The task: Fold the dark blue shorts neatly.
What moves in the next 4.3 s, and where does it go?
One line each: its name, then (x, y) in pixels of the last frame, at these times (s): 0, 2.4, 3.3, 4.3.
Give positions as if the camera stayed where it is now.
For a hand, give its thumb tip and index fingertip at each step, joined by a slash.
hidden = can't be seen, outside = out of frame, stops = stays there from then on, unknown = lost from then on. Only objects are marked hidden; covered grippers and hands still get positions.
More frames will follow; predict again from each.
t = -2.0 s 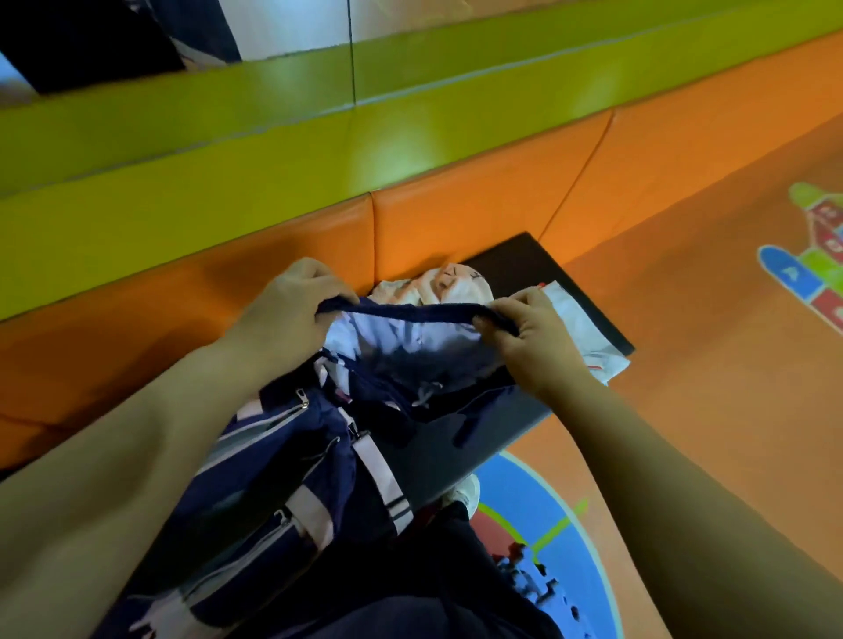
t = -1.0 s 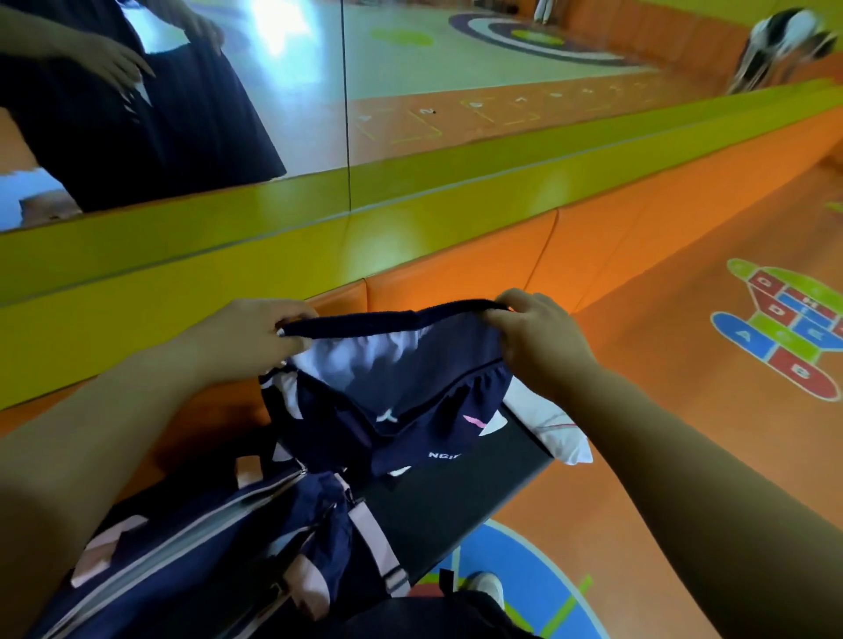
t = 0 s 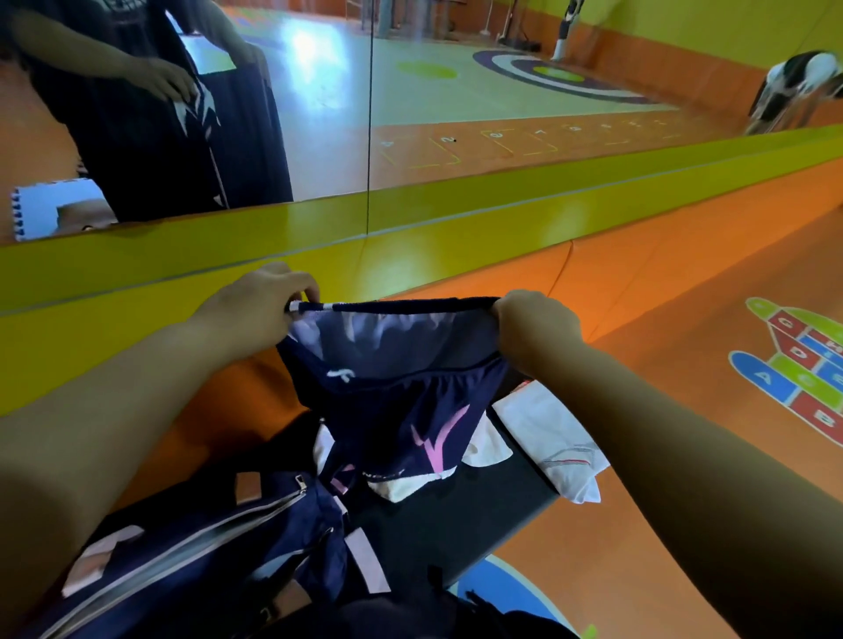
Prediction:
navy shorts with pink and white accents: (393, 393) (385, 390) (372, 397) (390, 370)
left hand: (298, 311)/(315, 303) (269, 335)/(247, 338) (219, 279)/(247, 275) (360, 246)/(360, 216)
right hand: (515, 325)/(504, 322) (512, 324)/(534, 301) (511, 331)/(521, 313) (389, 297)/(395, 200)

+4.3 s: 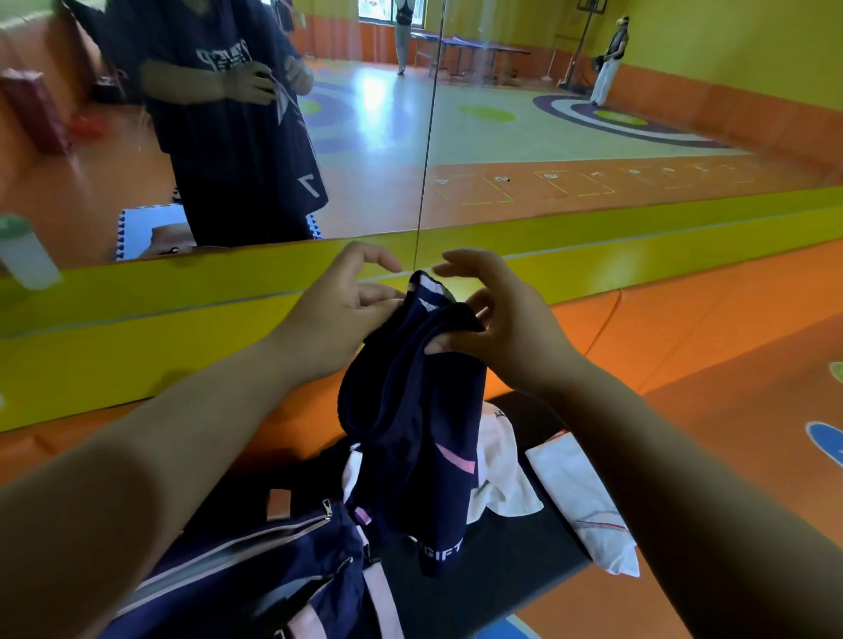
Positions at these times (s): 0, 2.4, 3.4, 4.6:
navy shorts with pink and white accents: (419, 415) (494, 427) (448, 518) (452, 575)
left hand: (402, 298)/(405, 274) (444, 447)/(464, 435) (432, 537)/(427, 530) (430, 560)/(422, 549)
right hand: (424, 347)/(437, 260) (559, 464)/(551, 443) (482, 547)/(483, 525) (483, 549)/(494, 556)

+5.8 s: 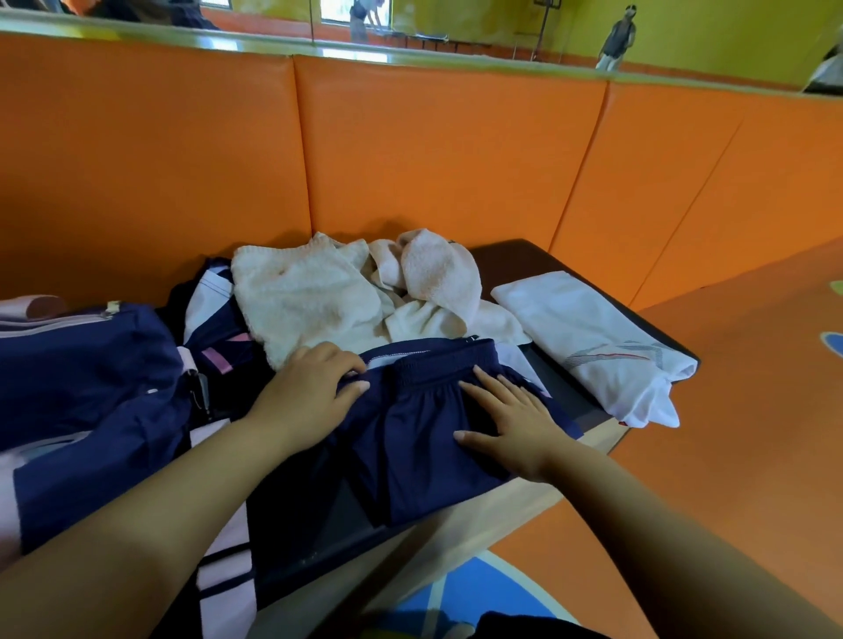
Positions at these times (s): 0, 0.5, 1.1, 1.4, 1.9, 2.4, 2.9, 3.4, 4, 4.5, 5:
navy shorts with pink and white accents: (432, 428) (475, 519) stops
navy shorts with pink and white accents: (213, 316) (213, 316) (213, 316) (257, 298) (193, 271) (109, 218) (124, 178) (251, 273) (274, 327) (215, 386) (181, 307)
cream towel: (316, 296) (316, 296) (312, 309) (363, 269) (316, 302) (242, 332) (242, 332) (242, 332) (242, 332) hidden hidden
left hand: (368, 381)/(365, 371) (282, 328)/(282, 305) (258, 348)/(257, 311) (223, 321)/(245, 319) (126, 195)/(142, 189) outside outside outside/(5, 169) (277, 366)/(263, 236) (101, 163)/(130, 164) outside
right hand: (454, 429)/(458, 376) (400, 326)/(402, 311) (336, 312)/(322, 298) (395, 240)/(386, 238) (309, 302)/(333, 280) (244, 315)/(248, 278) (201, 204)/(160, 198) (386, 128)/(361, 115) (299, 139)/(287, 125) (159, 325)/(176, 252) (275, 184)/(272, 154)

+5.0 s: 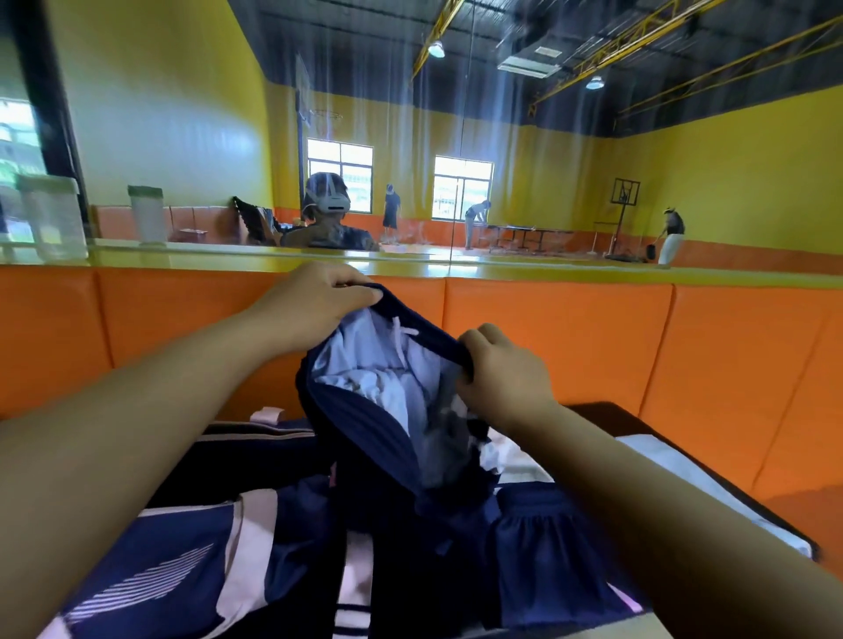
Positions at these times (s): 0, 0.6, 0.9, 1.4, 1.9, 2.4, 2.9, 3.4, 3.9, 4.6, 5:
navy shorts with pink and white accents: (395, 422) (388, 437) (397, 425) (391, 427) (405, 410) (399, 450) (391, 502) (409, 498) (435, 462) (418, 462) (502, 470)
left hand: (381, 287)/(388, 295) (261, 293)/(282, 279) (251, 257)/(280, 287) (254, 244)/(199, 267) (259, 225)/(246, 221) (277, 280)/(264, 278) (358, 346)/(344, 349) (365, 364)/(408, 349) (402, 385)/(403, 337) (425, 272)/(397, 243) (478, 313)/(465, 258)
right hand: (463, 364)/(461, 348) (523, 280)/(536, 258) (549, 265)/(583, 236) (554, 235)/(566, 266) (566, 241)/(582, 247) (522, 285)/(534, 304) (442, 345)/(463, 360) (396, 352)/(415, 355) (483, 308)/(461, 293) (502, 288)/(495, 257) (580, 284)/(555, 259)

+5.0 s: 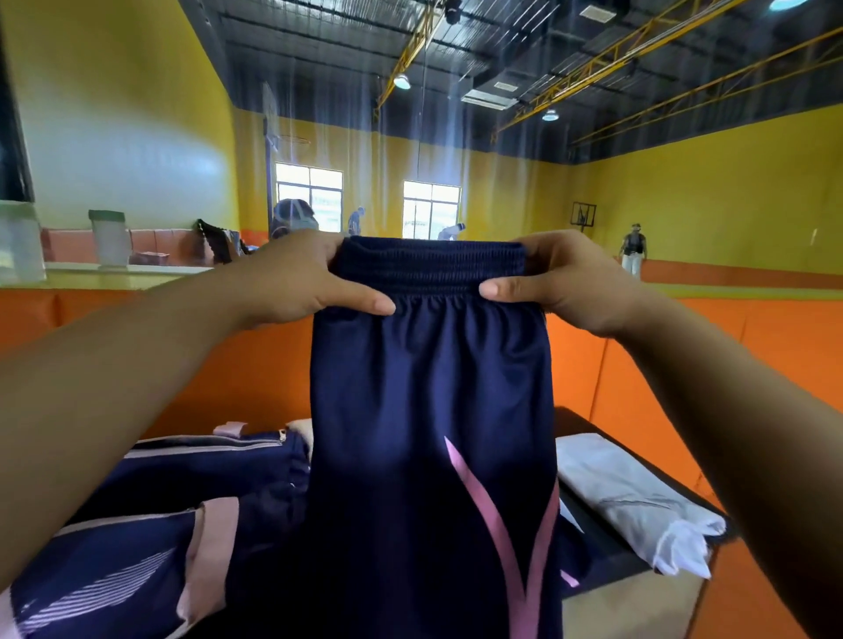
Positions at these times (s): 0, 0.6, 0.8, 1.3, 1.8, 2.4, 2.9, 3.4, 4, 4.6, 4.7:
navy shorts with pink and white accents: (432, 448) (528, 344) (531, 466) (542, 594) (505, 539) (489, 549) (490, 548) (489, 549) (503, 522) (495, 518) (490, 515)
left hand: (403, 315)/(400, 272) (478, 313)/(487, 273) (470, 466)/(480, 422) (486, 580)/(482, 542) (458, 494)/(456, 481) (460, 502)/(403, 481) (458, 512)/(440, 501) (459, 514)/(439, 497) (463, 488)/(445, 466) (461, 489)/(446, 454) (471, 499)/(463, 482)
right hand: (485, 290)/(469, 271) (582, 301)/(593, 261) (580, 463)/(563, 433) (580, 563)/(561, 528) (517, 486)/(529, 505) (508, 519)/(545, 505) (506, 523)/(556, 510) (512, 533)/(551, 533) (524, 486)/(535, 472) (516, 488)/(523, 447) (507, 494)/(506, 460)

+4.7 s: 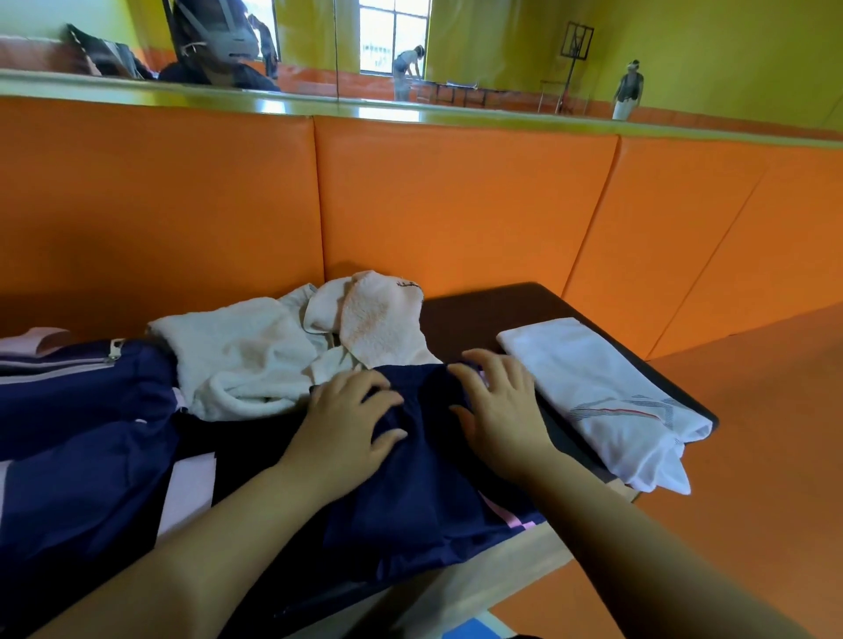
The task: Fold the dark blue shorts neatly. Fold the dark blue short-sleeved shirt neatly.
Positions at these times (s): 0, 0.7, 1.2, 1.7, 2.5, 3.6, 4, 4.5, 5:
navy shorts with pink and white accents: (424, 474) (348, 507) stops
navy patterned short-sleeved shirt: hidden hidden outside outside outside outside outside (62, 394) (77, 445)
left hand: (404, 431)/(397, 404) (269, 483)/(271, 452) outside unknown
right hand: (457, 412)/(458, 370) (386, 425)/(376, 389) outside unknown

